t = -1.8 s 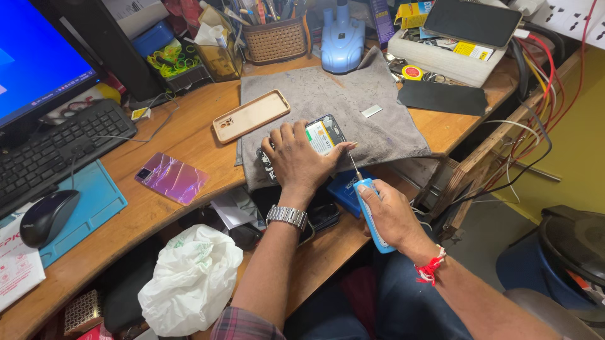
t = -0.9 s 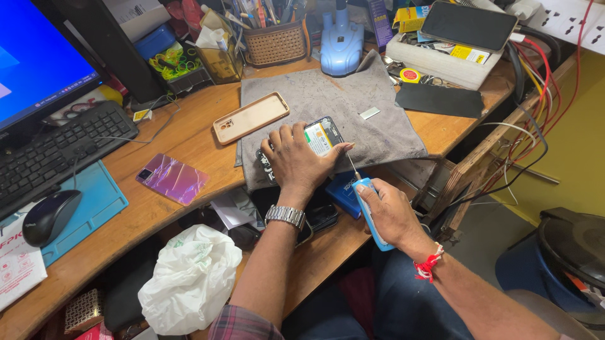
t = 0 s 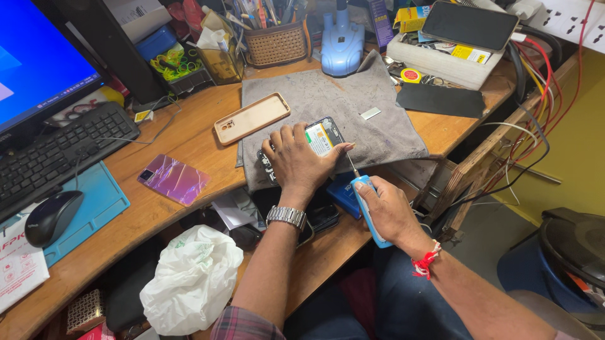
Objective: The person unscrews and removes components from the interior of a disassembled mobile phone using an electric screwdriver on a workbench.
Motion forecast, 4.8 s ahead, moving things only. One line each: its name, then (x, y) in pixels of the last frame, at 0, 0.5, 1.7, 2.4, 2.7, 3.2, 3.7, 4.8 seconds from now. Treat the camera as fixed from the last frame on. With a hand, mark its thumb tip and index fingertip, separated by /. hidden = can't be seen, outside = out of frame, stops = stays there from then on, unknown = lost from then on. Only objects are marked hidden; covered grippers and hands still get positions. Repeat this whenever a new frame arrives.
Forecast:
blue electric screwdriver: (368, 207) (368, 204) (363, 201) (362, 202) (362, 199) (364, 200) (361, 199) (361, 194)
right hand: (360, 182)/(358, 198) (359, 179)/(360, 198) (356, 176)/(356, 195) (355, 177)/(355, 195) (354, 175)/(355, 194) stops

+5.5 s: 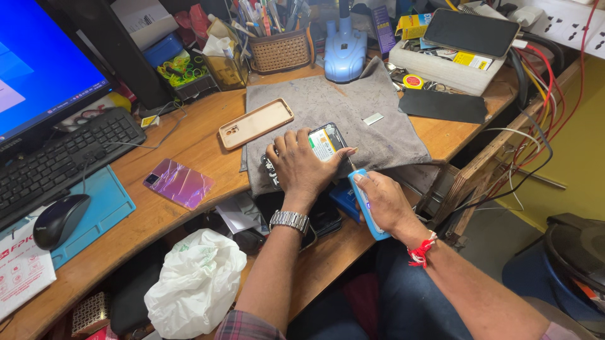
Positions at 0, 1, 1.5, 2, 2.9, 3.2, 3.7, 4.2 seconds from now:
blue electric screwdriver: (365, 199) (363, 199) (362, 197) (364, 197) (364, 195) (369, 192) (402, 203) (378, 218)
left hand: (355, 152)/(307, 134) (356, 153)/(307, 134) (356, 154)/(307, 134) (356, 153)/(308, 133) (356, 153)/(307, 133) (356, 153)/(308, 132) (328, 199)/(337, 135) (358, 157)/(331, 125)
right hand: (358, 175)/(353, 191) (357, 174)/(355, 193) (356, 172)/(354, 191) (357, 173)/(356, 192) (357, 170)/(356, 189) (359, 168)/(359, 187) (394, 180)/(390, 196) (381, 192)/(363, 207)

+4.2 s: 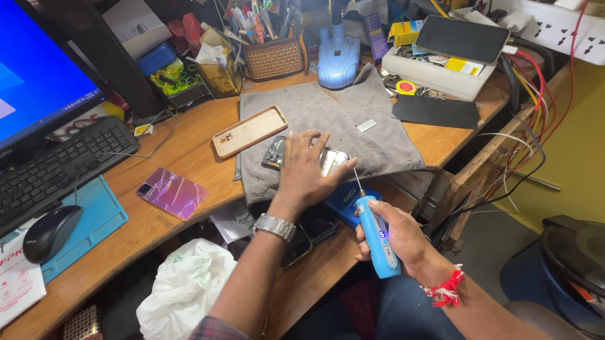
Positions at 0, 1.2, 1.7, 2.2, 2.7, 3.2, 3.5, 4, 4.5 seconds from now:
blue electric screwdriver: (372, 227) (367, 230) (368, 230) (368, 231) (367, 229) (382, 237) (376, 239) (378, 234) (406, 213)
left hand: (351, 166)/(324, 134) (358, 170)/(319, 137) (357, 170)/(320, 139) (357, 170)/(320, 141) (357, 170)/(320, 140) (356, 167)/(324, 141) (347, 167)/(341, 174) (331, 151)/(331, 158) (343, 176)/(323, 159)
right hand: (375, 201)/(357, 216) (366, 207)/(358, 218) (367, 205)/(356, 218) (367, 204)/(356, 219) (364, 202)/(358, 220) (376, 215)/(366, 223) (362, 220)/(359, 224) (365, 233)/(372, 232) (386, 197)/(396, 210)

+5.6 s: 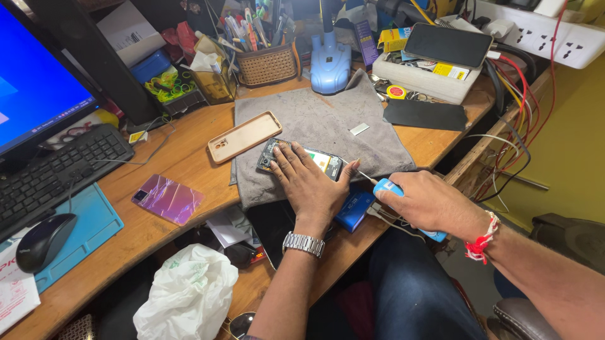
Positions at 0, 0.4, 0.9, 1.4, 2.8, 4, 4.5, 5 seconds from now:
blue electric screwdriver: (401, 202) (400, 201) (396, 198) (391, 198) (374, 191) (398, 260) (407, 195) (404, 192)
left hand: (356, 163)/(289, 143) (355, 162)/(289, 143) (355, 162)/(289, 143) (353, 162)/(290, 144) (352, 162)/(292, 147) (198, 171)/(208, 179) (352, 192)/(328, 166) (327, 188)/(332, 166)
right hand: (377, 190)/(396, 199) (376, 190)/(396, 196) (373, 190)/(392, 192) (368, 188)/(385, 192) (355, 185)/(371, 185) (380, 260)/(379, 251) (385, 189)/(403, 193) (383, 186)/(402, 189)

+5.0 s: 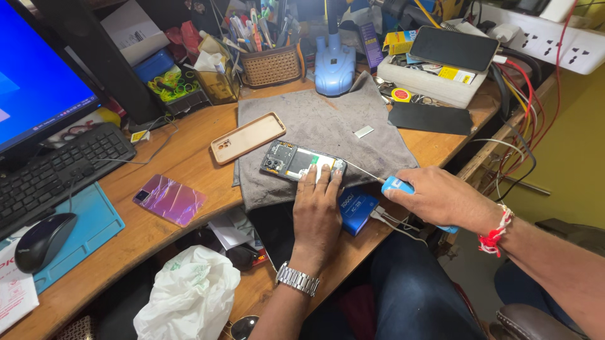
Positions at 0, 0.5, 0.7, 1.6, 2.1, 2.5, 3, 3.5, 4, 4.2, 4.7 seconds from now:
blue electric screwdriver: (409, 196) (406, 195) (405, 194) (403, 194) (403, 193) (402, 192) (402, 192) (400, 192) stops
right hand: (389, 190)/(407, 194) (387, 191)/(404, 191) (385, 190)/(399, 189) (383, 190)/(397, 190) (382, 190)/(395, 190) stops

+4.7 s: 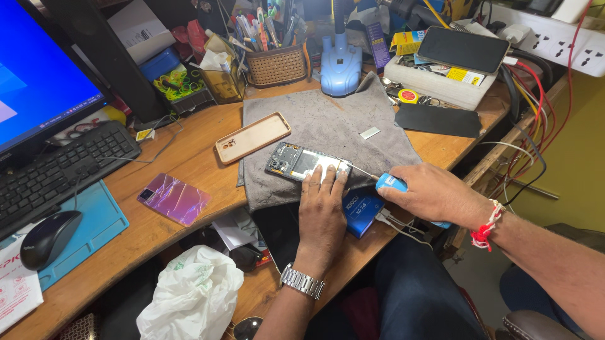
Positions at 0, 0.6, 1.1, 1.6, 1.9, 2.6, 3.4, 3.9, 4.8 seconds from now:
blue electric screwdriver: (403, 193) (400, 191) (397, 191) (394, 189) (393, 188) (385, 182) (379, 180) (380, 179) (401, 273)
left hand: (335, 194)/(342, 170) (335, 193)/(342, 170) (334, 195)/(343, 170) (339, 192)/(343, 170) (338, 193)/(343, 170) (333, 195)/(341, 171) (338, 193)/(342, 173) (346, 192)/(341, 172) (196, 191)/(208, 200)
right hand: (382, 190)/(398, 189) (379, 189)/(394, 187) (376, 188)/(393, 187) (374, 188)/(390, 186) (373, 187)/(386, 182) (366, 183)/(378, 176) (364, 182)/(375, 175) (360, 175)/(374, 172) (385, 280)/(382, 262)

